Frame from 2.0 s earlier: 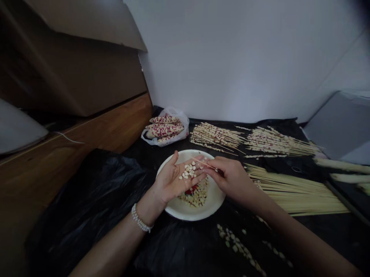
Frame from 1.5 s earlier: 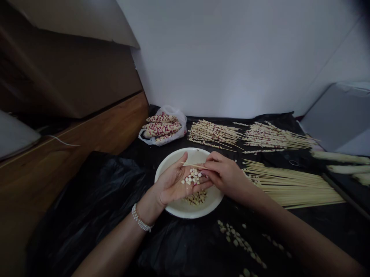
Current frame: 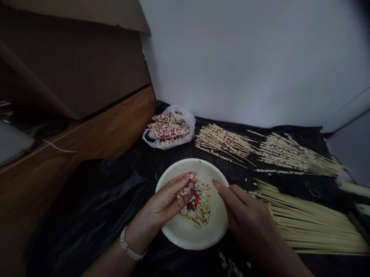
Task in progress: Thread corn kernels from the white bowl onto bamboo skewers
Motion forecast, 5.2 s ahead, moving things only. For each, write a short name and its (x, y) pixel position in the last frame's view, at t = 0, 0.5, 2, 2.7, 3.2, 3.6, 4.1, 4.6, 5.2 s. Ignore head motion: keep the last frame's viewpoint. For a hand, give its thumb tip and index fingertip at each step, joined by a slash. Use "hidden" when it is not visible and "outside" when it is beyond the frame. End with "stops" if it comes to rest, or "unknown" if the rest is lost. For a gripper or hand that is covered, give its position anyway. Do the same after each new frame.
bamboo skewer with corn kernels: (210, 187) (207, 185) (215, 187) (210, 191) (210, 194) (211, 196) (212, 192) (211, 195) (211, 197)
handful of corn kernels: (184, 192) (186, 190) (191, 192) (189, 191) (190, 191) stops
left hand: (190, 178)/(192, 174) (192, 176)/(192, 175) (194, 179)/(205, 178) (188, 173)/(199, 174) (187, 172)/(202, 174) stops
right hand: (229, 201)/(213, 182) (228, 201)/(211, 182) (229, 202)/(214, 188) (228, 205)/(213, 196) (227, 209)/(214, 201) (229, 214)/(214, 195) (229, 208)/(215, 193) (229, 213)/(214, 197) (231, 215)/(215, 198)

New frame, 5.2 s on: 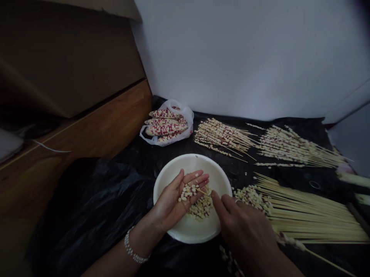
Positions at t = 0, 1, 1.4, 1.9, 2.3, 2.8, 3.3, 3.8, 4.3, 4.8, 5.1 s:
bamboo skewer with corn kernels: (209, 195) (212, 189) (212, 188) (212, 189) (212, 189) (212, 189) (212, 189) (212, 190) (208, 191) (212, 187) (212, 186)
handful of corn kernels: (188, 192) (187, 191) (187, 194) (186, 195) (186, 195) (185, 195) (185, 195) (186, 196) (189, 201) (185, 194) (185, 194)
left hand: (186, 171)/(201, 172) (190, 175)/(199, 174) (195, 181)/(200, 175) (196, 182)/(200, 173) (194, 180)/(199, 174) (194, 178)/(198, 174) (194, 180)/(198, 176) (196, 181)/(200, 177) (201, 187)/(206, 185) (197, 187)/(201, 174) (191, 177)/(200, 175)
right hand: (229, 213)/(213, 196) (229, 208)/(215, 190) (229, 205)/(216, 190) (230, 206)/(216, 191) (230, 206)/(215, 191) (230, 205)/(215, 191) (230, 205)/(215, 189) (229, 209)/(215, 190) (226, 211)/(213, 192) (228, 205)/(214, 188) (228, 204)/(214, 187)

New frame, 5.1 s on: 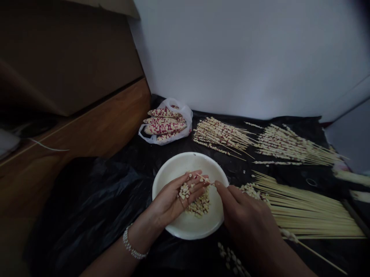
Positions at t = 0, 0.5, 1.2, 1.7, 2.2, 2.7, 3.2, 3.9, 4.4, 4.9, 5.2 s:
left hand: (192, 175)/(200, 174) (193, 177)/(198, 172) (194, 179)/(196, 175) stops

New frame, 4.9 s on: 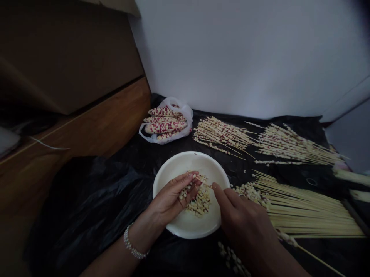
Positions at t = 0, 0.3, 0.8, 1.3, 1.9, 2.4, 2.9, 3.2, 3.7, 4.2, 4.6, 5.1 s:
left hand: (193, 176)/(196, 172) (195, 178)/(199, 176) (196, 183)/(200, 172) (189, 176)/(199, 170) (190, 180)/(199, 170) (194, 179)/(200, 171) (191, 176)/(200, 172) (192, 177)/(195, 170) stops

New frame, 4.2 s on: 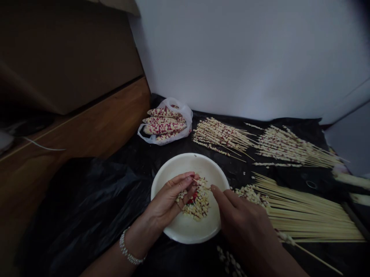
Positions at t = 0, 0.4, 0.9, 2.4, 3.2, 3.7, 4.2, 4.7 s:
bamboo skewer with corn kernels: (209, 189) (209, 188) (208, 188) (208, 189) (261, 228) (235, 208) (220, 215) (235, 197)
handful of corn kernels: (182, 195) (181, 194) (182, 194) (182, 194) (186, 201) (178, 190) (186, 201) (177, 189)
left hand: (192, 180)/(192, 175) (191, 179)/(191, 174) (192, 180)/(191, 176) (192, 177)/(191, 174) (195, 180)/(195, 179) (185, 176)/(184, 172) (193, 182)/(193, 179) (186, 172)/(187, 167)
right hand: (227, 206)/(211, 188) (226, 206)/(212, 188) (224, 208)/(211, 188) (224, 205)/(211, 187) (214, 200)/(206, 194) (251, 234)/(234, 207) (250, 241)/(224, 212) (248, 212)/(235, 188)

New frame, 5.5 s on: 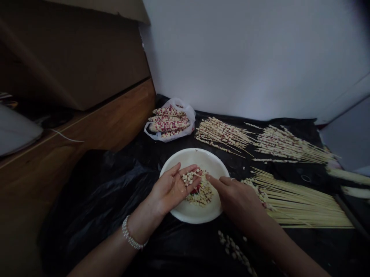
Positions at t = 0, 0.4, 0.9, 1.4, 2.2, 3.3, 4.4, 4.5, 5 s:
bamboo skewer with corn kernels: (203, 177) (274, 208) (266, 196) (265, 194) (287, 198) (289, 218) (290, 218) (289, 219) (286, 214)
handful of corn kernels: (188, 178) hidden hidden hidden (224, 188) (201, 175) (204, 180) stops
white bowl: (195, 186) (195, 186) (197, 186) (197, 186) (217, 176) (210, 183) stops
left hand: (184, 164)/(197, 165) (201, 179)/(208, 176) (202, 187)/(211, 186) (215, 235)/(214, 200) (235, 188)/(223, 194) (204, 163)/(214, 163) (211, 174)/(214, 167) stops
right hand: (225, 189)/(208, 176) (227, 174)/(225, 165) (227, 174)/(223, 161) (227, 174)/(223, 161) (247, 170)/(243, 159) (239, 181)/(234, 177) (242, 192)/(230, 177) (242, 193)/(230, 178) (238, 190)/(229, 177)

